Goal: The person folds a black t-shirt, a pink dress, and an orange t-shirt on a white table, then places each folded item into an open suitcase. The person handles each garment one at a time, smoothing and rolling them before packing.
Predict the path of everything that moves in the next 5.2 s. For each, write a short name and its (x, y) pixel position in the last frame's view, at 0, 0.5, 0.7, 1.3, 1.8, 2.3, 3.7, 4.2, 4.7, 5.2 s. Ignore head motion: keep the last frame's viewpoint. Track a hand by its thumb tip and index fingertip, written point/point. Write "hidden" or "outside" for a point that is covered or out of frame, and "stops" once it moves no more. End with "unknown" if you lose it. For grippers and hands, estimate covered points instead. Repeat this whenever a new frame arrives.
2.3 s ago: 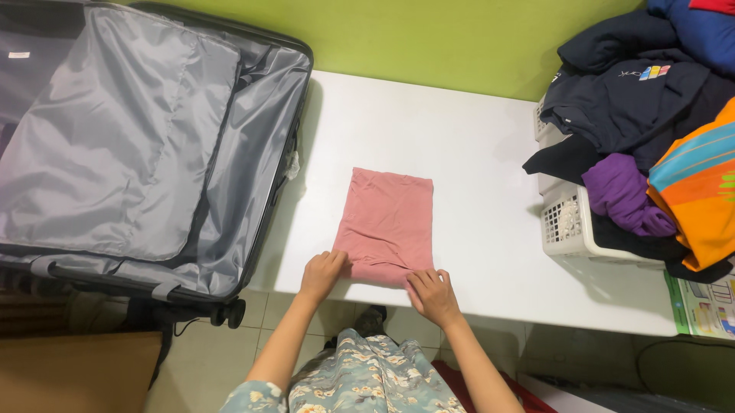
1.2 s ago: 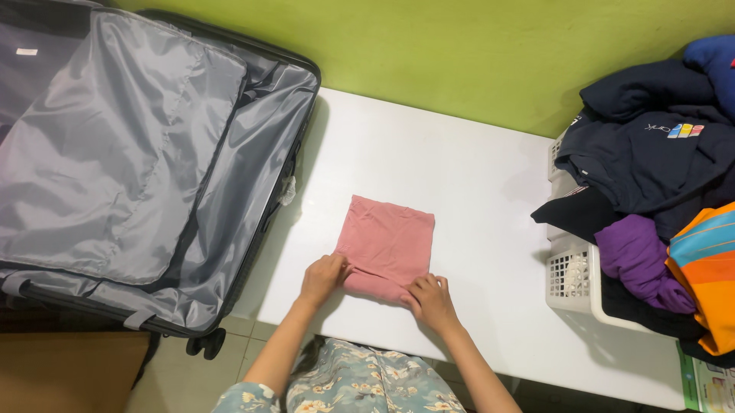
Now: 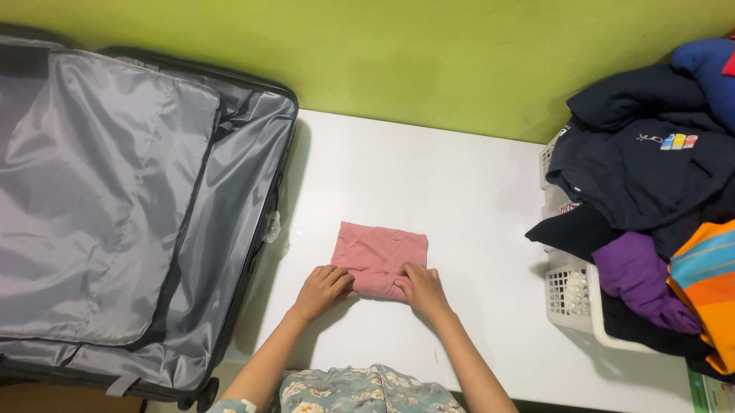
salmon-pink garment: (380, 262) (383, 236) (382, 225) (371, 211) (378, 237) (358, 272) outside outside outside outside
left hand: (355, 292)/(349, 278) (360, 239)/(356, 233) (372, 262)/(373, 246) (369, 230)/(354, 213) (384, 239)/(364, 234) (374, 269)/(370, 258) (38, 340)/(64, 309) outside/(29, 254) outside (9, 236)/(27, 225)
right hand: (397, 283)/(403, 275) (386, 269)/(384, 250) (392, 251)/(388, 241) (378, 250)/(386, 234) (382, 256)/(385, 254) (365, 280)/(376, 246) (81, 338)/(109, 302) (44, 281)/(65, 254) outside outside/(9, 219)

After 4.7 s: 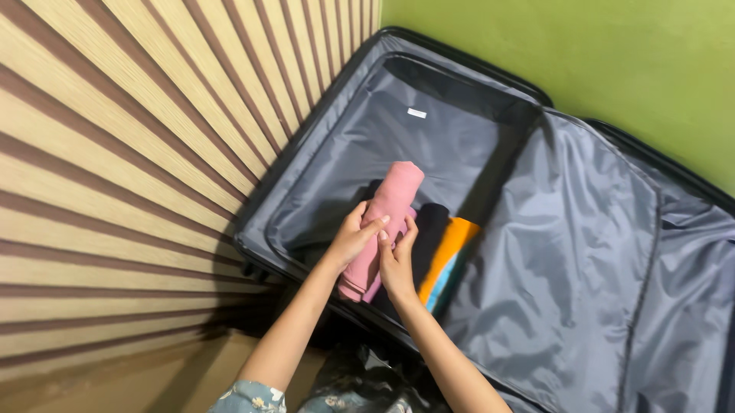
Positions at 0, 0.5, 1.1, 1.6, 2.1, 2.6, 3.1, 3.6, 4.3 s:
salmon-pink garment: (381, 227) (336, 194) (336, 206) (330, 193) (307, 197) (307, 197) (307, 197) (307, 197) hidden
left hand: (387, 218)/(386, 204) (354, 212)/(358, 205) (355, 228)/(344, 211) (353, 230)/(358, 195) (349, 221)/(354, 194) (389, 245)/(400, 206) (468, 355)/(495, 318) outside outside
right hand: (381, 233)/(402, 214) (348, 223)/(375, 203) (361, 220)/(363, 196) (353, 225)/(370, 200) (353, 236)/(371, 206) (392, 249)/(418, 222) (481, 353)/(516, 335) outside outside

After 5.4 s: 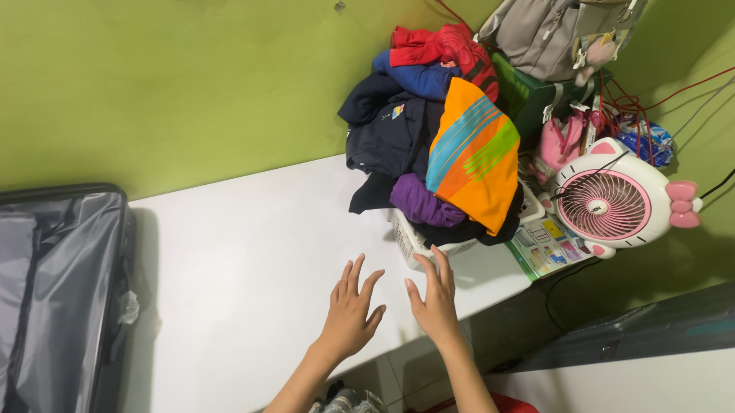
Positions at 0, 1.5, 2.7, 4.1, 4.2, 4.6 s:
orange printed t-shirt: (474, 155) (503, 165) (424, 411) outside outside outside
left hand: (383, 308)/(381, 272) (440, 203)/(439, 198) (329, 362)/(339, 363) outside outside outside
right hand: (408, 282)/(416, 257) (527, 203)/(515, 192) (473, 362)/(452, 339) (437, 412)/(426, 411) (426, 411)/(417, 410) (411, 364)/(406, 364)

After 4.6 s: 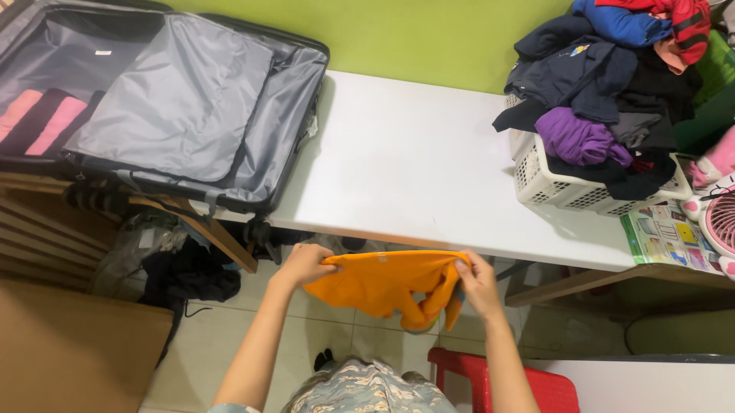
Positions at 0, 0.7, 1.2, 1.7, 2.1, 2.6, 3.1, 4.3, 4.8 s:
orange printed t-shirt: (385, 282) (332, 303) (362, 282) (374, 261) (386, 235) (401, 170) (401, 154) (387, 178) (381, 178)
left hand: (340, 269)/(333, 263) (373, 255)/(370, 253) (348, 284)/(349, 278) (321, 241)/(317, 230) (325, 199)/(320, 193) (354, 101)/(347, 108) (359, 68)/(351, 77) (400, 150)/(401, 146) (404, 137)/(400, 150)
right hand: (456, 263)/(451, 263) (365, 273)/(370, 270) (402, 234)/(399, 243) (439, 225)/(436, 233) (493, 210)/(493, 215) (503, 126)/(503, 131) (483, 87)/(485, 92) (436, 144)/(439, 148) (399, 147)/(401, 143)

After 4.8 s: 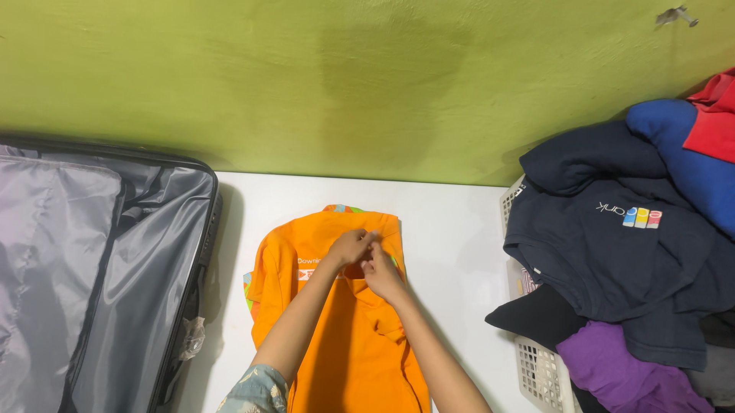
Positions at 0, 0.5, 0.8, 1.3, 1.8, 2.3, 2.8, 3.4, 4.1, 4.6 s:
orange printed t-shirt: (342, 315) (341, 318) (337, 320) (339, 323) (334, 323) (335, 326) (339, 326) (338, 331) (339, 339) (341, 333)
left hand: (373, 234)/(369, 245) (367, 244)/(347, 238) (338, 247)/(332, 242) (334, 253)/(315, 235) (379, 343)/(360, 362) (378, 365)/(370, 368) (378, 389)/(370, 386) outside (340, 371)/(334, 356) (323, 288)/(318, 271)
right hand: (366, 261)/(368, 245) (377, 291)/(390, 288) (348, 291)/(356, 284) (379, 351)/(389, 344) (380, 373)/(386, 367) outside/(403, 411) outside outside outside (399, 323)/(396, 312)

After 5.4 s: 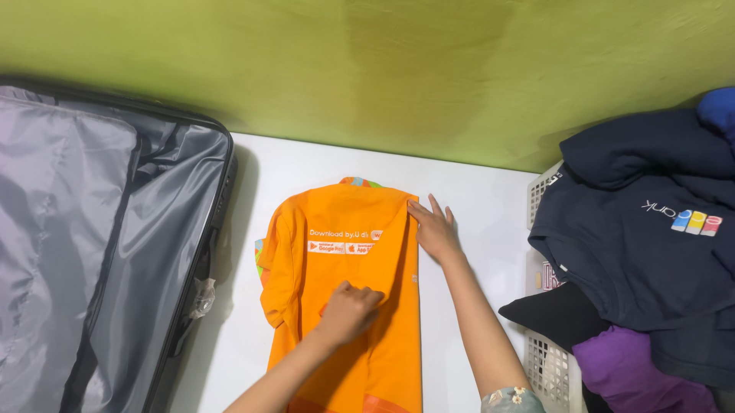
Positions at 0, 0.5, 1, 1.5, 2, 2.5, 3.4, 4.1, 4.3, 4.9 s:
orange printed t-shirt: (350, 296) (350, 300) (348, 304) (351, 308) (352, 313) (352, 316) (358, 295) (359, 293) (362, 295) (363, 306)
left hand: (373, 311)/(377, 300) (409, 340)/(410, 324) (357, 304)/(336, 309) (350, 307)/(335, 309) (280, 269)/(265, 257) (304, 247)/(295, 245) (322, 205)/(332, 193) (335, 198)/(333, 193) (334, 199)/(332, 187) (307, 286)/(303, 279)
right hand: (427, 228)/(409, 207) (411, 239)/(414, 204) (401, 307)/(412, 303) (411, 311)/(419, 299) (354, 317)/(363, 295) (291, 302)/(322, 263) (400, 247)/(401, 241) (398, 261)/(414, 251) (406, 261)/(428, 258) (342, 316)/(350, 321)

